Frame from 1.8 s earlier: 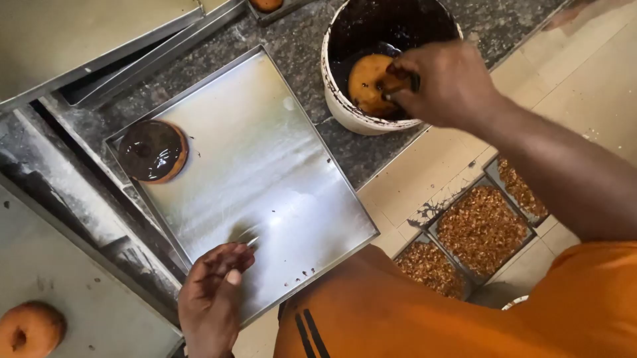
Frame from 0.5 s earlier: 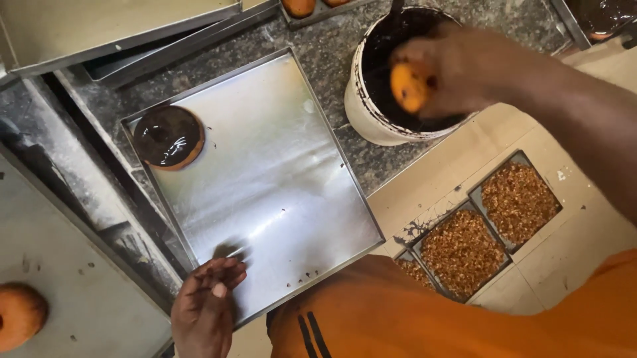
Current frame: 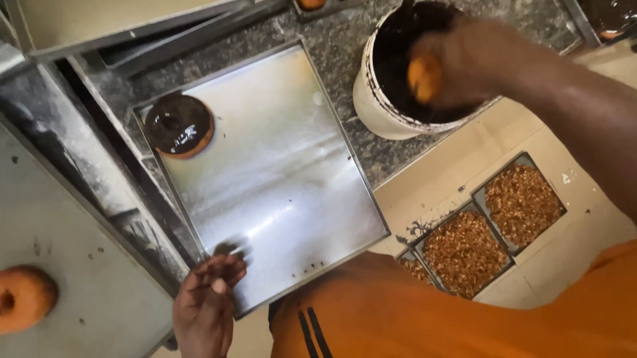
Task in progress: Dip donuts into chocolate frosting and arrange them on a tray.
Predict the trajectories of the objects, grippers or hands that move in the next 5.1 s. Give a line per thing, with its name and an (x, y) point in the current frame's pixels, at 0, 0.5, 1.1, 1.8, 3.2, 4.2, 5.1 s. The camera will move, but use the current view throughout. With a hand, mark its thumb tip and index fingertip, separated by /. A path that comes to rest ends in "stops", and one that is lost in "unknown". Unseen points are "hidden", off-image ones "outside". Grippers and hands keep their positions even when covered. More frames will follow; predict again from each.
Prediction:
ring donut: (425, 76) (464, 44) (330, 84) (259, 63) hidden (235, 147) (235, 147)
ring donut: hidden hidden hidden hidden outside (447, 102) (404, 126)
ring donut: hidden hidden hidden hidden outside outside (180, 325)
left hand: (220, 280)/(219, 259) (219, 282)/(218, 263) (216, 302)/(210, 281) (190, 339)/(188, 316) outside outside/(86, 346) (174, 332)/(158, 307)
right hand: (429, 106)/(413, 50) (458, 49)/(453, 10) (367, 85)/(337, 50) (300, 56)/(289, 36) outside (435, 119)/(445, 68) (403, 145)/(411, 95)

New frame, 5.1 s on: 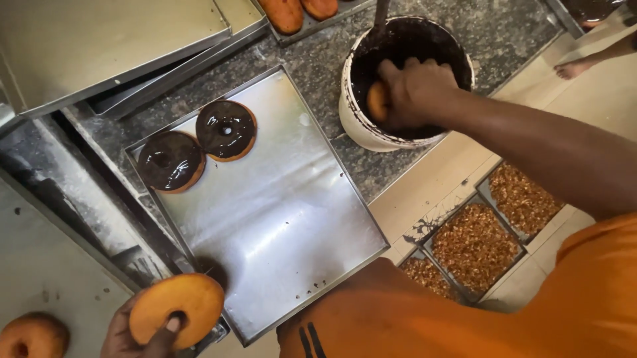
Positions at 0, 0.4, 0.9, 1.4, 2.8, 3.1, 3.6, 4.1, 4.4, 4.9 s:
ring donut: (380, 100) (386, 76) (428, 53) (343, 137) (267, 111) stops
ring donut: (177, 312) (178, 313) (177, 315) (182, 330) (223, 295) (284, 234) (383, 79) (369, 112) (371, 110) (374, 110)
left hand: (172, 318)/(155, 295) (173, 316)/(158, 293) (171, 319)/(155, 295) (178, 339)/(158, 312) (222, 303)/(196, 279) (268, 269)/(238, 233) (266, 287)/(259, 265) (262, 290)/(255, 270) stops
right hand: (383, 122)/(387, 73) (395, 109)/(394, 39) (432, 56)/(426, 6) (415, 131)/(387, 103) (297, 183)/(269, 176) (299, 240)/(284, 205) (389, 92)/(398, 47) (370, 117)/(361, 89) (368, 114)/(368, 87) (377, 121)/(375, 84)

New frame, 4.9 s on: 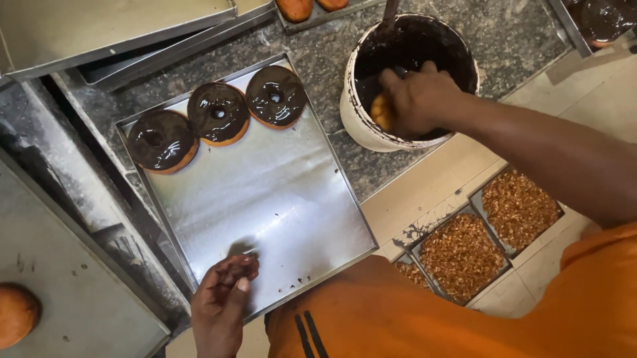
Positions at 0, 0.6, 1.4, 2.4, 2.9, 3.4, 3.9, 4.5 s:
ring donut: (383, 109) (374, 97) (376, 103) (421, 69) (424, 68) (419, 91) (427, 69) (428, 66)
right hand: (385, 122)/(387, 83) (386, 116)/(391, 74) (384, 118)/(386, 64) (430, 103)/outside (427, 113)/(437, 43) (427, 119)/(429, 40) (428, 117)/(431, 36) (430, 116)/(428, 44)

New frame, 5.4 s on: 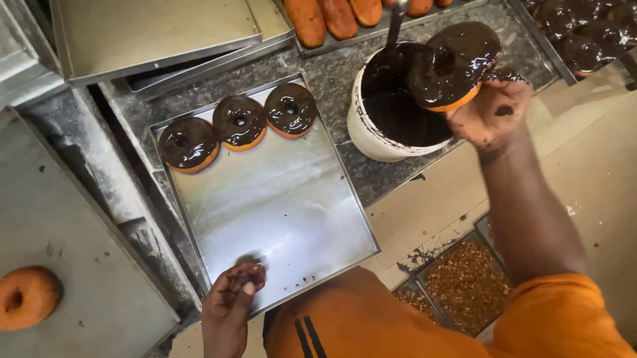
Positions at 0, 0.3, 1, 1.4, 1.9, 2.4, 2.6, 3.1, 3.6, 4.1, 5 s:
ring donut: (454, 67) (458, 76) (249, 190) (235, 186) stops
left hand: (250, 283)/(248, 266) (255, 286)/(252, 270) (256, 323)/(250, 304) (238, 338)/(233, 317) (240, 339)/(239, 316) (271, 307)/(268, 284) (277, 301)/(274, 278) (273, 315)/(266, 292) outside outside outside
right hand: (487, 72)/(460, 56) (527, 76)/(474, 59) (279, 160)/(257, 160) (288, 211)/(293, 172) (291, 222)/(283, 181) (369, 239)/(362, 192) (375, 230)/(377, 180) (455, 182)/(427, 138) (320, 123)/(303, 109) outside outside

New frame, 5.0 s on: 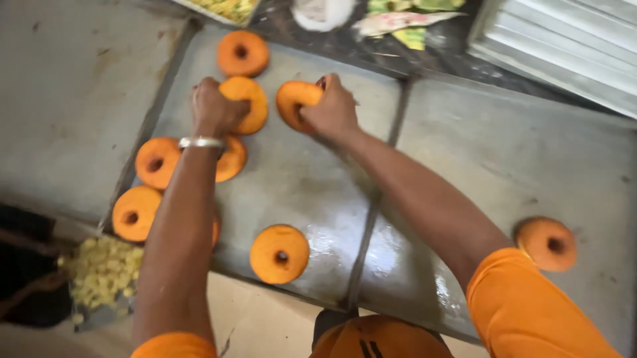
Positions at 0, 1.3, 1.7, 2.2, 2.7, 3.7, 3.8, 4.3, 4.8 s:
ring donut: (302, 104) outside outside outside outside outside outside outside outside
ring donut: (242, 104) (537, 335) outside outside outside outside outside outside outside
left hand: (248, 105)/(221, 89) (500, 321)/(502, 293) (530, 345)/(532, 319) (520, 349)/(521, 320) (541, 350)/(534, 318) (542, 353)/(544, 321) (545, 351)/(547, 319) (524, 346)/(526, 315) outside/(523, 332)
right hand: (303, 110)/(323, 86) outside outside outside outside outside outside outside outside

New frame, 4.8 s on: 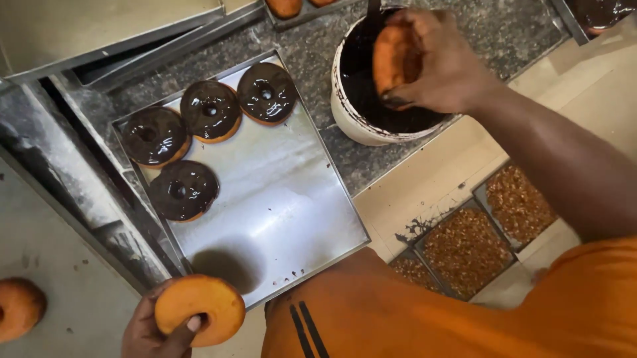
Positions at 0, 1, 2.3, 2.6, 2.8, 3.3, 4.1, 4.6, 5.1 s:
ring donut: (396, 63) (413, 51) (458, 53) (502, 37) (493, 45) (495, 48) (465, 68) (467, 63) (453, 68)
ring donut: (199, 310) (204, 316) (213, 306) (211, 300) (214, 298) (217, 298) (217, 293) (216, 290) (220, 293)
left hand: (196, 317)/(184, 284) (200, 319)/(188, 289) (207, 310)/(196, 280) (206, 306)/(195, 275) (208, 303)/(197, 271) (212, 299)/(202, 269) stops
right hand: (388, 104)/(400, 15) (422, 54)/(403, 13) (510, 72)/(499, 27) (550, 53)/(513, 18) (557, 66)/(518, 17) (556, 76)/outside (489, 94)/(502, 32) (501, 38)/(487, 22) (512, 76)/(490, 57)

